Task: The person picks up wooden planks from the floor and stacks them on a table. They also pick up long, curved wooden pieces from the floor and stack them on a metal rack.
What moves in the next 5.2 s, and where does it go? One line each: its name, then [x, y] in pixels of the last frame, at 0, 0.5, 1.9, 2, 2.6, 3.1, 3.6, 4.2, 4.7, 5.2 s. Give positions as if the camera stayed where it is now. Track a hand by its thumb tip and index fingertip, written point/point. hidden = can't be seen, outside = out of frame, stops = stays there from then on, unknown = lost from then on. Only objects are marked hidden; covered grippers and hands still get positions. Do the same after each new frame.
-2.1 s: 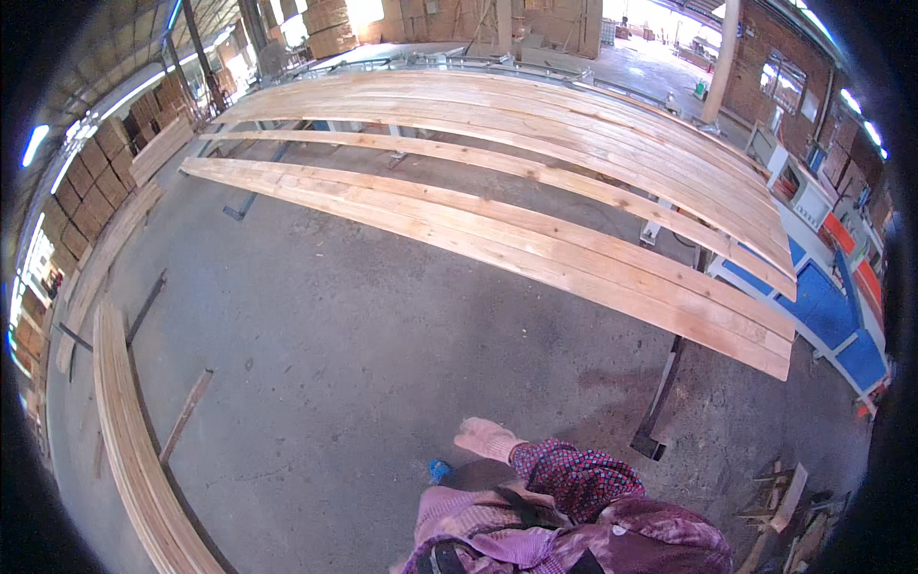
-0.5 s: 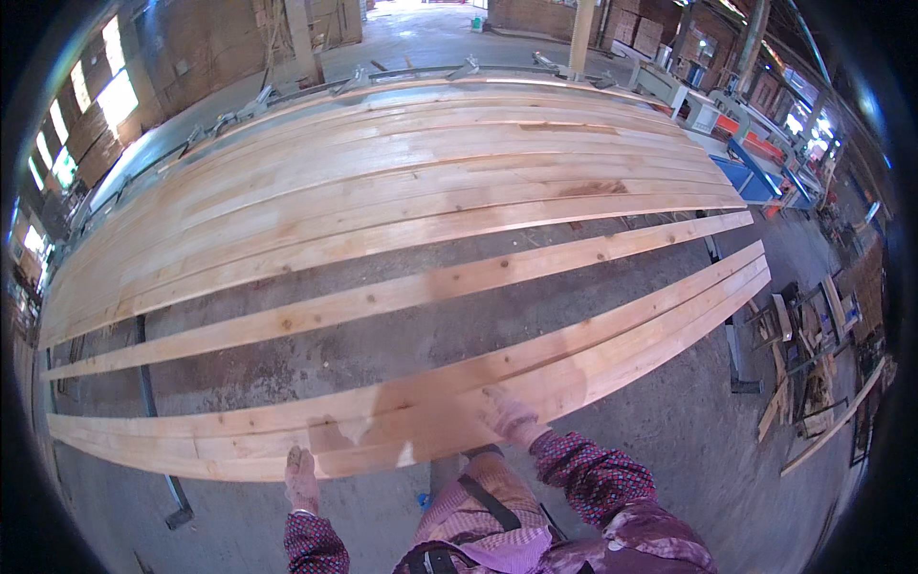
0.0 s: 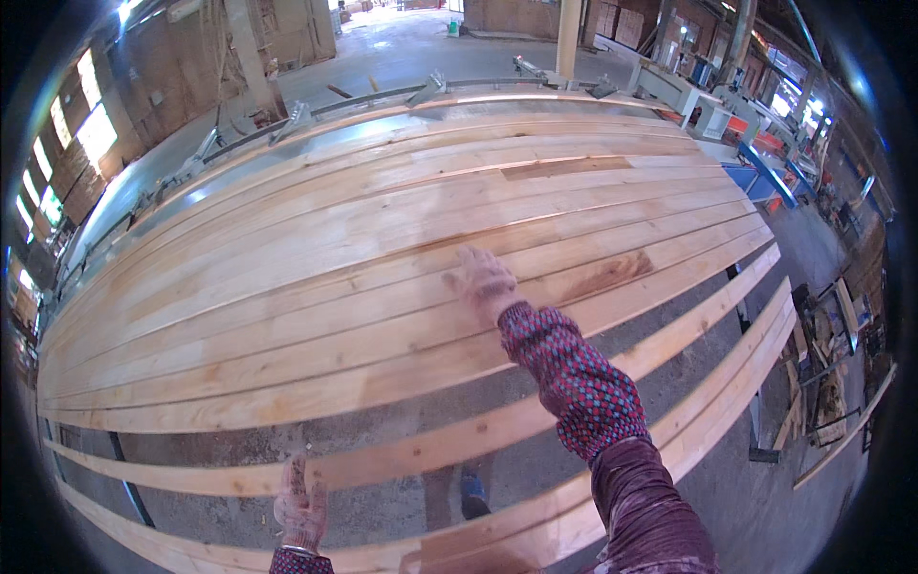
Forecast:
long finger-jointed wooden plank: [402, 189] [410, 196] [452, 225] [464, 249] [419, 491] [153, 521] outside outside hidden hidden
row of long pale planks: [402, 294] [410, 292] [456, 337] stops
left hand: [323, 485]/[297, 457] [367, 377]/[343, 338] [307, 401]/[293, 377] [234, 376]/[257, 359] [198, 433]/[204, 438] [212, 526]/[236, 520] outside outside outside outside
right hand: [448, 276]/[463, 250] [430, 208]/[448, 198] [577, 218]/[563, 211] [594, 248]/[574, 237] [674, 468]/[642, 423] [511, 505]/[537, 466] [475, 566]/[488, 541] outside outside outside

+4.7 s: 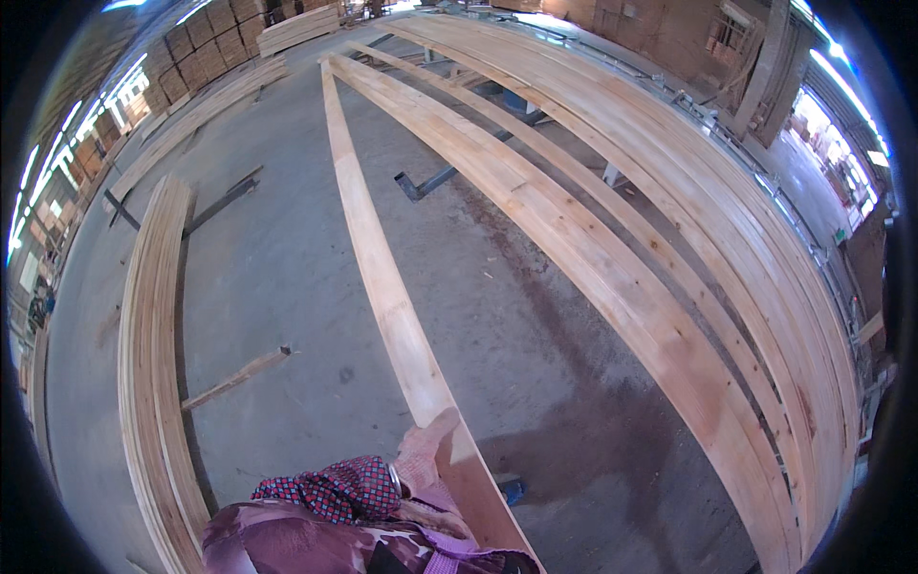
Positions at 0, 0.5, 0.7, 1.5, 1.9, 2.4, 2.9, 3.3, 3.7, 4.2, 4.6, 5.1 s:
long finger-jointed wooden plank: [397, 316] [381, 343] [383, 346] [402, 461] [380, 503] [363, 516] [326, 530] [290, 499] [325, 391] [408, 369] stops
short reddish plank piece: hidden hidden hidden hidden hidden hidden hidden hidden outside outside outside [416, 560]
left hand: [453, 424]/[447, 413] [403, 399]/[413, 399] [400, 386]/[409, 391] [445, 510]/[455, 518] [425, 555]/[413, 519] [410, 531]/[412, 511] [400, 536]/[385, 530] [380, 518]/[372, 513] [423, 491]/[413, 482] outside/[505, 570] [393, 558]/[429, 543] [369, 516]/[369, 505]
right hand: [555, 507]/[571, 506] [534, 545]/[549, 545] outside outside outside outside outside outside outside outside outside outside

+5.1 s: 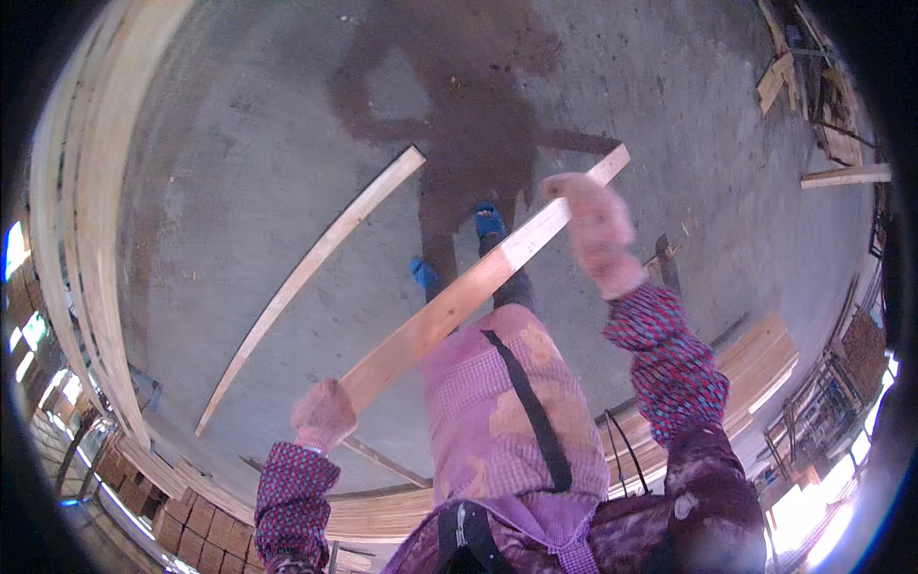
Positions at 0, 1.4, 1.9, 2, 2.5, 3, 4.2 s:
short reddish plank piece: [430, 324] [459, 340] [434, 405] [423, 403] [456, 428] [421, 493] hidden
short pale plank piece: hidden hidden hidden hidden hidden [693, 269] [646, 198]
left hand: [339, 402]/[332, 396] [365, 443]/[337, 419] [371, 476]/[340, 486] [352, 478]/[324, 486] [315, 489]/[293, 482] [270, 510]/[247, 494] unknown
right hand: [553, 208]/[539, 198] [504, 236]/[525, 246] [466, 287]/[467, 279] [473, 289]/[469, 277] [580, 306]/[593, 293] [600, 464]/[607, 420] unknown

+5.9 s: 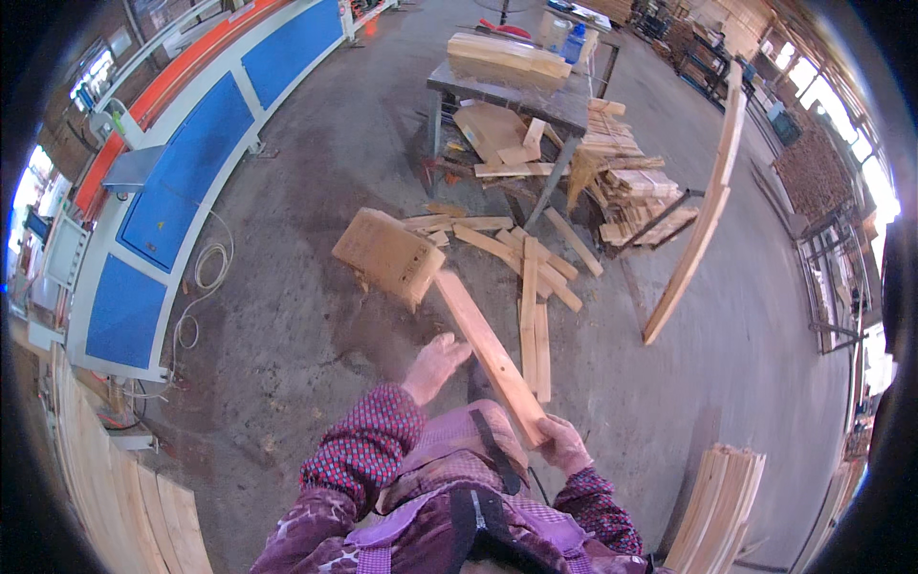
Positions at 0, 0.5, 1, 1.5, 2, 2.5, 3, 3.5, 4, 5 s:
short reddish plank piece: [491, 356] [532, 175] [525, 265] hidden hidden hidden hidden hidden hidden hidden
left hand: [462, 352]/[462, 347] [377, 406]/[379, 409] [444, 416]/[440, 412] [474, 484]/[465, 479] [497, 478]/[502, 473] [443, 546]/[446, 540] outside outside outside outside
right hand: [542, 421]/[532, 417] [536, 190]/[533, 190] [449, 325]/[450, 327] [439, 360]/[442, 357] [344, 475]/[343, 472] [353, 570]/[351, 567] outside/[328, 570] outside outside outside

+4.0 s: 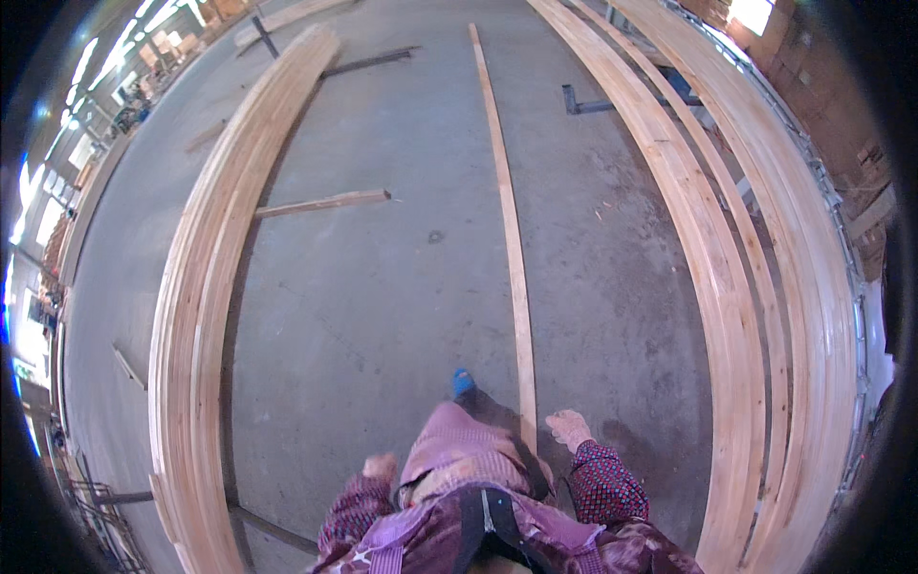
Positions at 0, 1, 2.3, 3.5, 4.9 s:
long finger-jointed wooden plank: [514, 244] [514, 244] [516, 247] [485, 219] [498, 202]
left hand: [391, 463]/[386, 465] [398, 273]/[400, 274] [431, 232]/[436, 216] [424, 176]/[443, 151] [446, 153]/[456, 142]
right hand: [549, 419]/[554, 422] [507, 283]/[506, 294] [525, 330]/[534, 326] [484, 293]/[487, 310] [487, 254]/[490, 270]

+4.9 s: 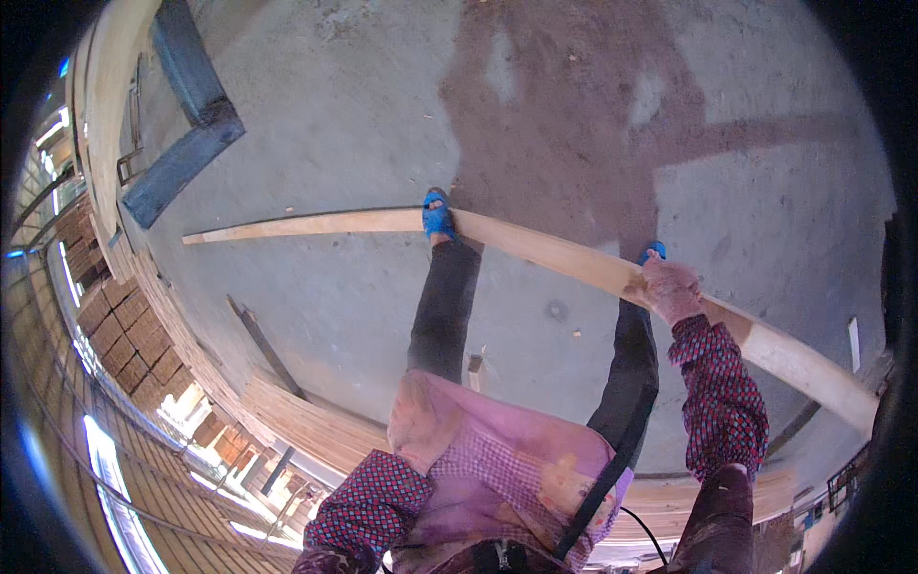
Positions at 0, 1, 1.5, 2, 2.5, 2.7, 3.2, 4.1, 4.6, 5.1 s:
long finger-jointed wooden plank: [502, 237] [323, 207] [323, 207] [317, 196] [309, 236] [313, 262] [366, 255] [467, 473] [535, 434] [488, 354]
medium pale plank piece: hidden [709, 195] [802, 165] stops
left hand: [457, 407]/[418, 375] [452, 402]/[431, 382] [434, 401]/[408, 378] [426, 402]/[397, 384] [431, 399]/[418, 377] [441, 400]/[424, 374] [465, 417]/[453, 388] [583, 570]/[554, 545] [600, 565]/[569, 537] outside
right hand: [625, 286]/[647, 276] [717, 205]/[734, 189] [471, 219]/[472, 182] [461, 192]/[456, 161] [585, 264]/[596, 236] [578, 316]/[599, 306] [500, 296]/[518, 279] [763, 488]/[783, 455] [707, 464]/[732, 434] [762, 360]/[774, 345]

